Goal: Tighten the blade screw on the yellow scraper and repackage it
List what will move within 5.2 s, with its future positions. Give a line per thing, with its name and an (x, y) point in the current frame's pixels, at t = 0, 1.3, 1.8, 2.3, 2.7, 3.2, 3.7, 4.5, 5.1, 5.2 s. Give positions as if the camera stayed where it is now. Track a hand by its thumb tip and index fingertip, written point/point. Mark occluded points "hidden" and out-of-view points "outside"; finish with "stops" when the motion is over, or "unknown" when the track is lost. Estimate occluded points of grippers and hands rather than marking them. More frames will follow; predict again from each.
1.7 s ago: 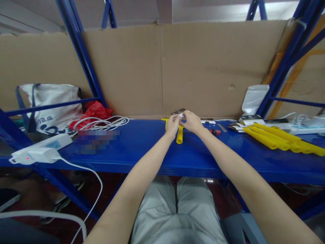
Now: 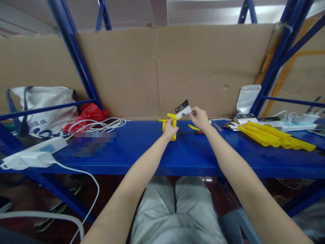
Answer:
black and white cardboard sleeve: (183, 109) (172, 122) (173, 120) (176, 115) (177, 113) (177, 114) (178, 118) (177, 117) stops
yellow scraper: (174, 127) hidden (178, 128) (182, 130) (183, 131) (184, 133) (188, 133) (185, 133) (187, 132) (188, 133)
right hand: (189, 113)/(188, 113) (181, 124)/(186, 122) (182, 123)/(187, 121) (183, 118)/(189, 118) (183, 116)/(190, 117) (182, 117)/(188, 118) (184, 119)/(189, 115) (184, 119)/(185, 117) (179, 125)/(175, 123) (179, 126)/(175, 124)

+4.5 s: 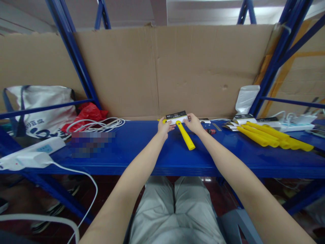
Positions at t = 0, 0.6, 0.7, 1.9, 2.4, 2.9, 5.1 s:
black and white cardboard sleeve: (177, 117) (175, 116) (175, 117) (242, 121) (239, 122) hidden hidden
yellow scraper: (184, 134) (186, 133) (187, 133) (254, 129) (253, 131) hidden hidden
yellow scraper: (163, 123) (163, 123) (163, 123) (163, 123) (163, 123) (163, 123) (173, 133)
left hand: (173, 120)/(167, 117) (171, 120)/(169, 119) (171, 120)/(170, 119) (173, 121)/(174, 119) (173, 122)/(174, 119) (175, 124)/(177, 122) (176, 134)/(180, 130)
right hand: (183, 119)/(184, 117) (178, 125)/(174, 123) (178, 126)/(174, 124) (251, 123)/(245, 123) (246, 123)/(243, 123) unknown

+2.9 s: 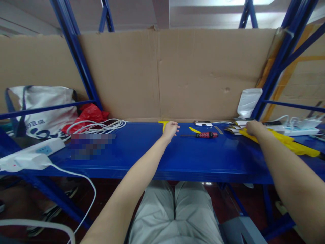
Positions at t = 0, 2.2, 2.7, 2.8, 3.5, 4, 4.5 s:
yellow scraper: (165, 127) (174, 136) (174, 136) (174, 136) (176, 137) (178, 134) (178, 133)
thin metal blade: (218, 130) hidden (219, 130) (220, 130) (207, 122) (189, 127) (193, 124)
left hand: (176, 127)/(178, 124) (177, 136)/(182, 132) (176, 136)/(179, 132) (176, 136)/(179, 132) (179, 137)/(183, 133) (181, 135)/(186, 128) (181, 132)/(186, 126)

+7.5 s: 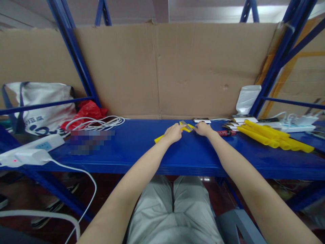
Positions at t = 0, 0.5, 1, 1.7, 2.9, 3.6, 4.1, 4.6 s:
yellow plastic clamp plate: (192, 127) (194, 126) (198, 119) (191, 124) (189, 125) (191, 129) (192, 132) (193, 133)
left hand: (181, 131)/(185, 125) (182, 131)/(186, 126) (182, 132)/(185, 125) (182, 133)/(185, 124) (184, 130)/(187, 127) (184, 133)/(188, 128) (186, 135)/(190, 131) (187, 136)/(190, 131)
right hand: (194, 128)/(196, 128) (198, 128)/(198, 128) (201, 118)/(199, 119) (189, 123)/(191, 122) (189, 121)/(192, 123) (205, 123)/(200, 120) (206, 127)/(205, 125) unknown

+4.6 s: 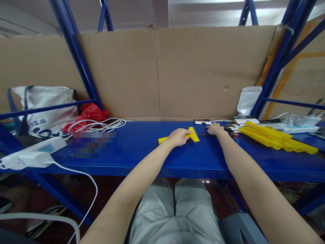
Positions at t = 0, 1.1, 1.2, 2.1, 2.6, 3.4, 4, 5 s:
yellow plastic clamp plate: (194, 134) (195, 135) (195, 135) (194, 137) (194, 136) (191, 130) (188, 130) (189, 135)
left hand: (188, 138)/(192, 133) (188, 138)/(192, 134) (188, 138)/(192, 134) (187, 138)/(191, 135) (186, 137)/(191, 134) (185, 134)/(188, 131) (182, 133)/(184, 126) (183, 137)/(186, 133)

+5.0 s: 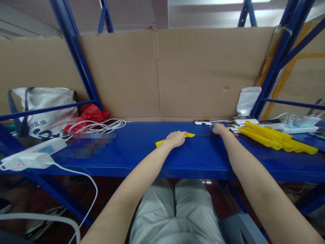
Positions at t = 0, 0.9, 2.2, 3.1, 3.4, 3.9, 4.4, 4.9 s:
yellow scraper: (175, 139) (175, 139) (177, 130) (175, 138) stops
yellow plastic clamp plate: (189, 135) (189, 135) (185, 124) (181, 122) stops
red and black screwdriver: (234, 136) (234, 136) (234, 136) (234, 136) (234, 136) (234, 136) (234, 136) (222, 135)
left hand: (183, 138)/(186, 134) (183, 138)/(186, 134) (183, 127)/(186, 122) (184, 129)/(184, 128) stops
right hand: (213, 128)/(210, 125) (209, 129)/(209, 127) (212, 129)/(210, 127) (187, 126)/(187, 122) (186, 127)/(186, 123) (186, 126)/(186, 122) (185, 125)/(183, 123) (210, 133)/(213, 133)

